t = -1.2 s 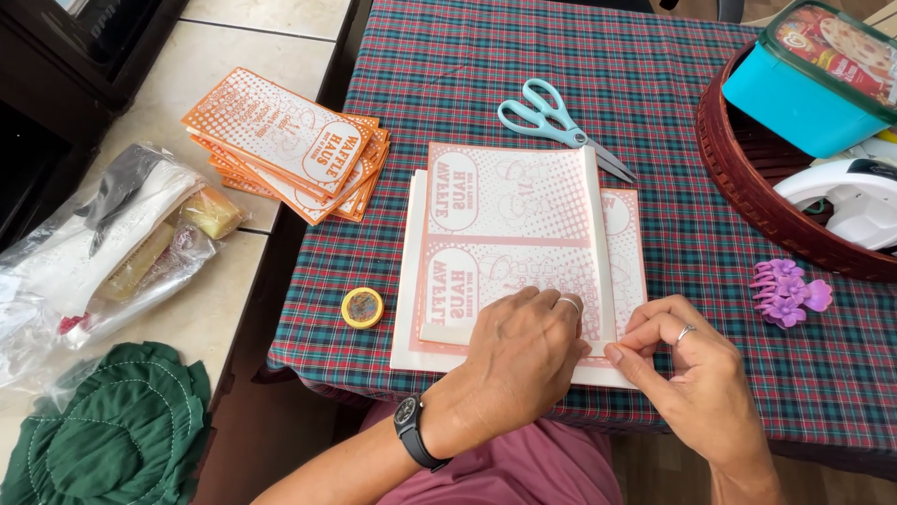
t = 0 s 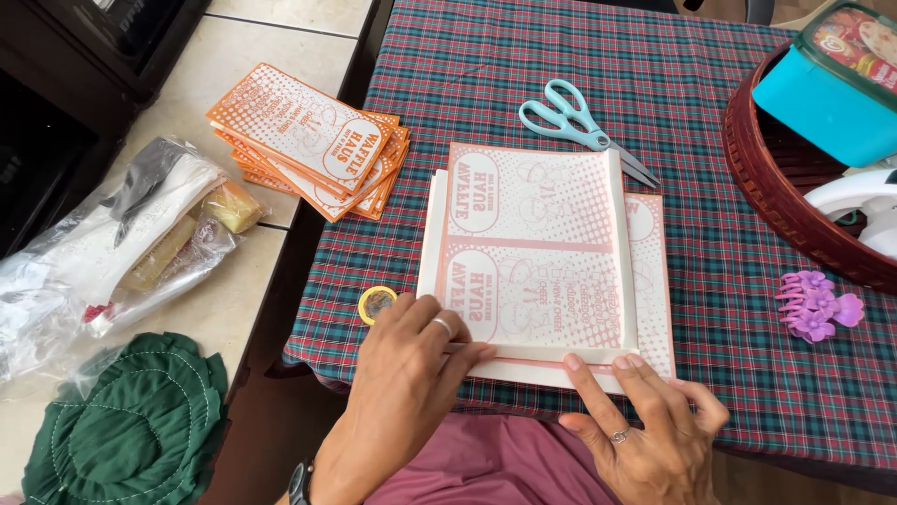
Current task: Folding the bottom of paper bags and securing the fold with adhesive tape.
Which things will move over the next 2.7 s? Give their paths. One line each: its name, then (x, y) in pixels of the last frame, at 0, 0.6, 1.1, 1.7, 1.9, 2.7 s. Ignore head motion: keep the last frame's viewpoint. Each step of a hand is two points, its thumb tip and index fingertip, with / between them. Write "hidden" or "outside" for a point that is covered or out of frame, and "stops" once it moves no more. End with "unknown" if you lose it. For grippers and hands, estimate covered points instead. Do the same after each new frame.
left hand: (490, 343)/(459, 349) (471, 335)/(442, 350) (430, 343)/(462, 332) (512, 390)/(508, 354) (513, 390)/(487, 349) (397, 331)/(384, 305)
right hand: (563, 416)/(572, 364) (560, 392)/(569, 359) (570, 393)/(573, 354) (579, 397)/(556, 362) (575, 394)/(557, 360) (574, 392)/(562, 376)

